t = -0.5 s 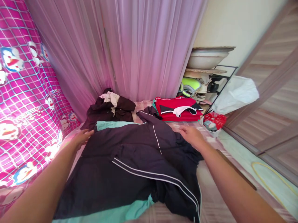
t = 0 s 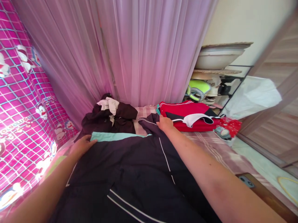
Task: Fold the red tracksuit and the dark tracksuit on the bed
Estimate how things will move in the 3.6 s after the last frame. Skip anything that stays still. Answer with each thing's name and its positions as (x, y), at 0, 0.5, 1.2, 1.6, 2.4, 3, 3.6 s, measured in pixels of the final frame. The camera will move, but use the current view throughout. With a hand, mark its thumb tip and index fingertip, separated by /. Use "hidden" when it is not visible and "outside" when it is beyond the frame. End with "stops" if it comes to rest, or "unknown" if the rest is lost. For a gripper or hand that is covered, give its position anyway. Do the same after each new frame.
dark tracksuit jacket with teal panels: (133, 177) (132, 173) (131, 175) (136, 176) (134, 189) (134, 189) (138, 202)
left hand: (97, 139)/(93, 138) (90, 135)/(86, 137) (92, 136)/(89, 140) (90, 135)/(87, 135) (114, 147)/(114, 140) (97, 189)/(100, 173) outside/(98, 215)
right hand: (157, 123)/(160, 118) (164, 95)/(166, 90) (160, 118)/(159, 117) (148, 142)/(147, 135) (157, 153)/(155, 144) (195, 185)/(187, 173) outside

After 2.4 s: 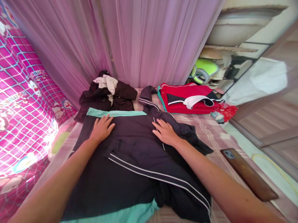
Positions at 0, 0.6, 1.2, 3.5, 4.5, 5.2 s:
dark tracksuit jacket with teal panels: (133, 158) (133, 158) (136, 165) (139, 141) (139, 154) (142, 151)
left hand: (114, 125)/(114, 119) (100, 158)/(102, 146) (101, 185)/(103, 175) (67, 159)/(66, 149) (75, 176)/(81, 161) (102, 160)/(101, 153)
right hand: (154, 131)/(153, 124) (186, 156)/(180, 147) (213, 200)/(203, 194) (201, 155)/(197, 156) (195, 169)/(191, 155) (185, 170)/(178, 158)

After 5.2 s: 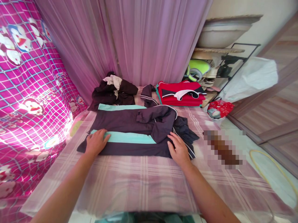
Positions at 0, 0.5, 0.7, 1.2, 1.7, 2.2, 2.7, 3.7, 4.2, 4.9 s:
dark tracksuit jacket with teal panels: (139, 131) (137, 130) (137, 130) (137, 129) (140, 128) (144, 128) (137, 129) (138, 133) (138, 128) (140, 130)
left hand: (109, 135)/(108, 131) (111, 133)/(114, 129) (117, 138)/(118, 131) (141, 117)/(137, 120) (140, 70)/(135, 70) (154, 99)/(154, 96) (162, 127)/(164, 121) (152, 99)/(151, 99) (159, 131)/(160, 125) (116, 136)/(116, 131)
right hand: (168, 141)/(165, 135) (165, 142)/(164, 135) (165, 143)/(165, 136) (167, 142)/(166, 137) (167, 143)/(165, 137) (166, 143)/(165, 136) (165, 139)/(164, 133) (163, 142)/(163, 133) (164, 140)/(163, 132) (194, 154)/(192, 152)

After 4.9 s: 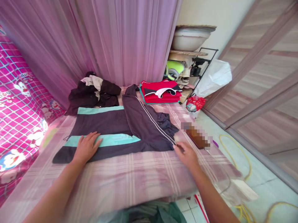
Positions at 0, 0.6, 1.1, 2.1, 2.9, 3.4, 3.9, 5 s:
left hand: (101, 139)/(101, 134) (95, 144)/(95, 141) (88, 148)/(87, 141) (116, 139)/(114, 132) (96, 139)/(96, 142) (87, 141)/(81, 145) (90, 138)/(92, 134) (91, 142)/(89, 135)
right hand: (175, 145)/(173, 143) (170, 140)/(173, 141) (144, 137)/(143, 129) (134, 130)/(134, 131) (135, 134)/(134, 128) (135, 134)/(134, 128) unknown

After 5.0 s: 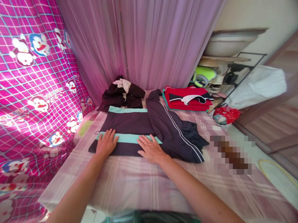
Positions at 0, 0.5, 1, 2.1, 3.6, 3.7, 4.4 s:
left hand: (117, 137)/(115, 130) (117, 137)/(114, 130) (117, 137)/(114, 130) (115, 139)/(112, 132) (138, 143)/(136, 134) (136, 144)/(134, 134) (125, 139)/(122, 133)
right hand: (140, 149)/(138, 139) (168, 143)/(166, 135) (177, 148)/(173, 141) (199, 150)/(199, 152) (152, 147)/(151, 136) (151, 148)/(151, 137) (148, 142)/(148, 133)

